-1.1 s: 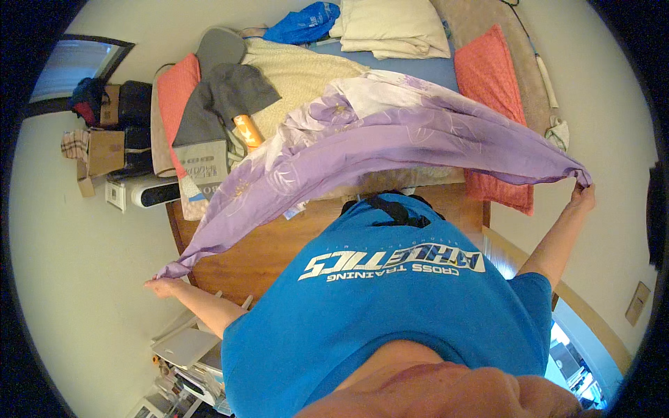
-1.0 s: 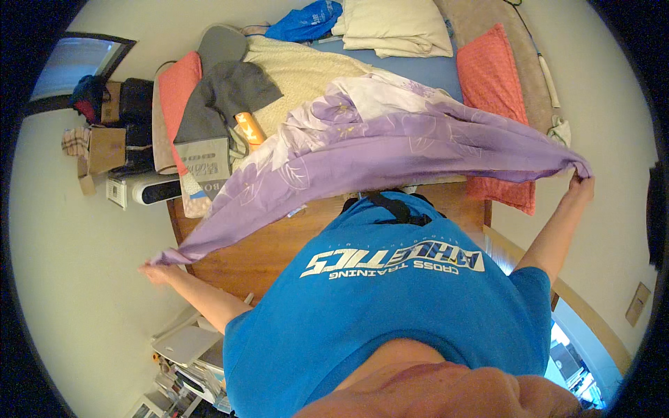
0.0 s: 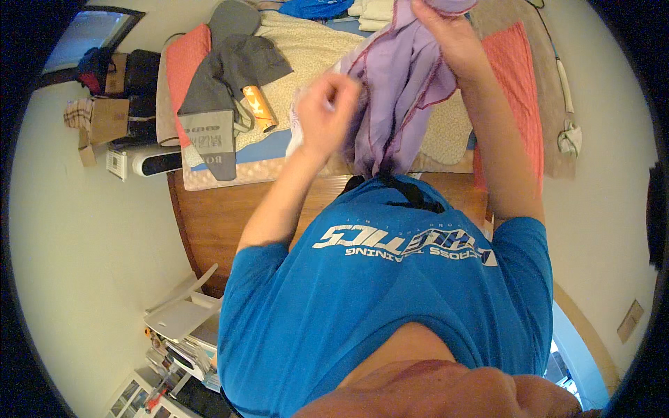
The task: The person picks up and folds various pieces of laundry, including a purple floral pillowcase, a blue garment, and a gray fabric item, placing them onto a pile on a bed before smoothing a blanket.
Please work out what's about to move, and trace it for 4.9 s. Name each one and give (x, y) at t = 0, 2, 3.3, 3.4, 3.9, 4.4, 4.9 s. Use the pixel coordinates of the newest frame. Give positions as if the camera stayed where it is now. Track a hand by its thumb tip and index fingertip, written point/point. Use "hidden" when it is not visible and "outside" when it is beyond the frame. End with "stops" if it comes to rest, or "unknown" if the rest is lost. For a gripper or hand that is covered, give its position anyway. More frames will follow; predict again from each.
purple and white floral sheet: (397, 89) (412, 62) (320, 21) (346, 31) (345, 116) (323, 38) (341, 119)
left hand: (356, 89)/(349, 86) (254, 75)/(266, 65) (111, 97)/(108, 89) (179, 131)/(171, 120) (263, 195)/(263, 192) (162, 136)/(157, 134) (252, 205)/(253, 200)

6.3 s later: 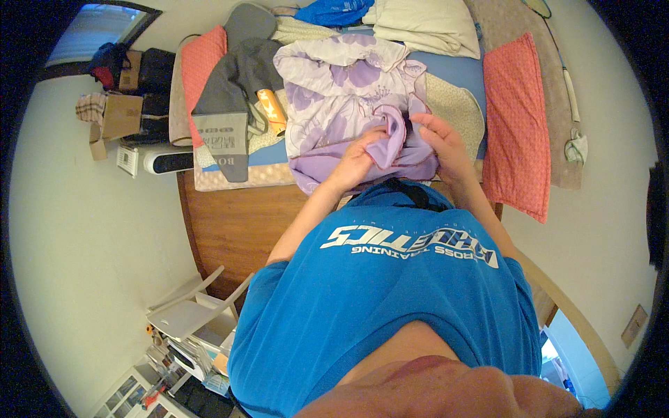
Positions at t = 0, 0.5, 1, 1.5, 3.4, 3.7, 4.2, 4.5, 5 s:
purple and white floral sheet: (355, 110) (343, 111) (281, 192) (276, 214) (290, 204) (289, 198) (294, 196) (293, 196) (284, 190)
left hand: (387, 151)/(395, 135) (348, 170)/(348, 155) (200, 282)/(193, 262) (175, 372)/(161, 363) (168, 360)/(162, 352) (167, 351)/(160, 348) (163, 355)/(158, 345) (167, 356)/(160, 345) (184, 361)/(179, 349)
right hand: (420, 134)/(411, 122) (392, 156)/(380, 138) (392, 172)/(394, 170) (384, 147)/(388, 145) (390, 154)/(393, 149) (387, 147)/(392, 142) (385, 142)/(388, 139) (380, 139)/(385, 137) (348, 126)/(332, 117)

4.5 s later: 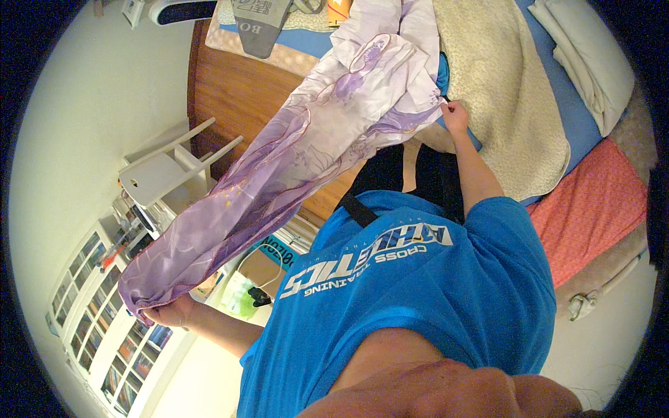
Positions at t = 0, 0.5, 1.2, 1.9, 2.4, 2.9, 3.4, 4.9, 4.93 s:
purple and white floral sheet: (308, 148) (298, 154) (291, 157) (290, 153) (434, 109) (486, 135) (453, 120) (468, 153) (453, 145)
left hand: (139, 306)/(131, 285) (153, 305)/(147, 285) (165, 263)/(160, 258) (73, 156)/(69, 144) (248, 80)/(252, 71) unknown
right hand: (442, 106)/(448, 107) (421, 87)/(409, 66) (483, 45)/(478, 36) unknown

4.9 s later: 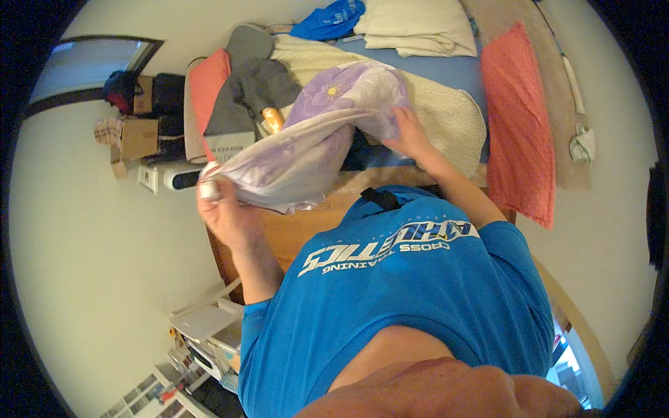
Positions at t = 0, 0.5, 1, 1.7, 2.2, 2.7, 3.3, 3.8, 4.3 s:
purple and white floral sheet: (319, 127) (211, 187) (228, 193) (288, 185) (293, 71) (289, 45) (372, 119) (371, 34) (358, 27)
left hand: (220, 178)/(214, 166) (70, 302)/(56, 266) (77, 306)/(75, 290) (132, 215)/(131, 205) (52, 132)/(49, 128) (63, 167)/(62, 150) (268, 186)/(272, 187) (86, 52)/(98, 38) (89, 167)/(92, 147)
right hand: (387, 141)/(394, 109) (370, 175)/(373, 157) (385, 122)/(374, 121) (463, 187)/(461, 187) unknown

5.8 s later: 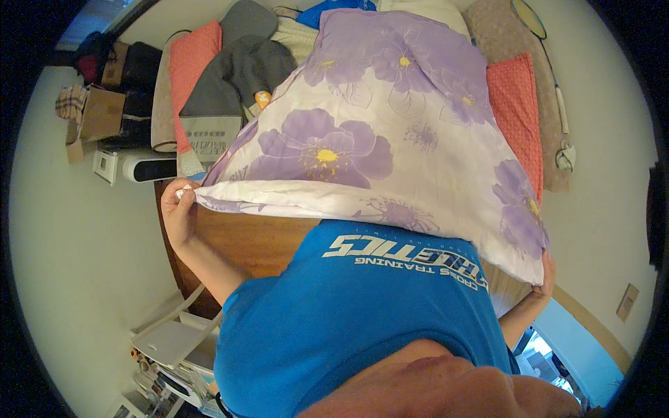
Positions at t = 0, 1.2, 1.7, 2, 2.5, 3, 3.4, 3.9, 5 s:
purple and white floral sheet: (392, 131) (414, 88) (414, 77) (423, 65) (423, 48) (407, 67) (413, 65) (402, 74) (446, 72)
left hand: (188, 192)/(191, 187) (197, 168)/(198, 163) (245, 207)/(248, 209) (239, 136)/(239, 142) (291, 17)/(284, 19) (323, 124)/(321, 131) (330, 98)/(333, 101) (283, 110)/(287, 108) (461, 150)/(464, 139)
right hand: (546, 253)/(539, 248) (564, 211)/(555, 206) (531, 225)/(525, 228) (557, 147)/(551, 147) (541, 66)/(536, 67) (495, 151)/(497, 164) (503, 148)/(503, 151) (493, 149)/(491, 151) (475, 173)/(474, 171)

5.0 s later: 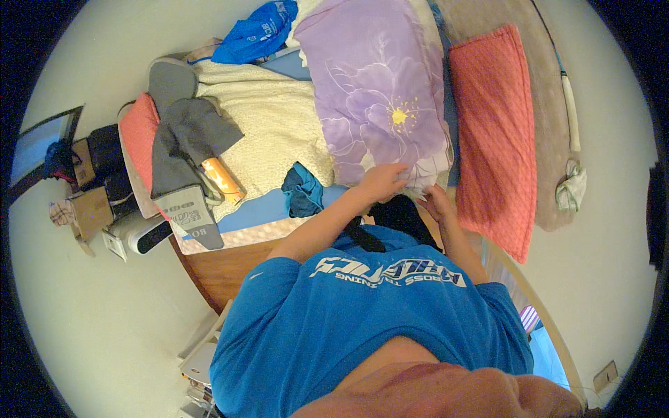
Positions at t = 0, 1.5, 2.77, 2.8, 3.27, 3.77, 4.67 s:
purple and white floral sheet: (378, 94) (380, 108) (360, 88) (360, 88) (364, 85) (289, 124) (380, 14)
left hand: (400, 180)/(403, 167) (333, 182)/(335, 174) (286, 205)/(294, 204) (287, 211)/(294, 210) (281, 247)/(285, 247) (280, 192)/(300, 185) (316, 233)/(319, 234)
right hand: (426, 189)/(426, 187) (419, 168)/(426, 166) (421, 143)/(417, 143) (416, 141)/(412, 142) (392, 99)/(389, 104) (305, 136)/(299, 129) (425, 127)/(427, 132)

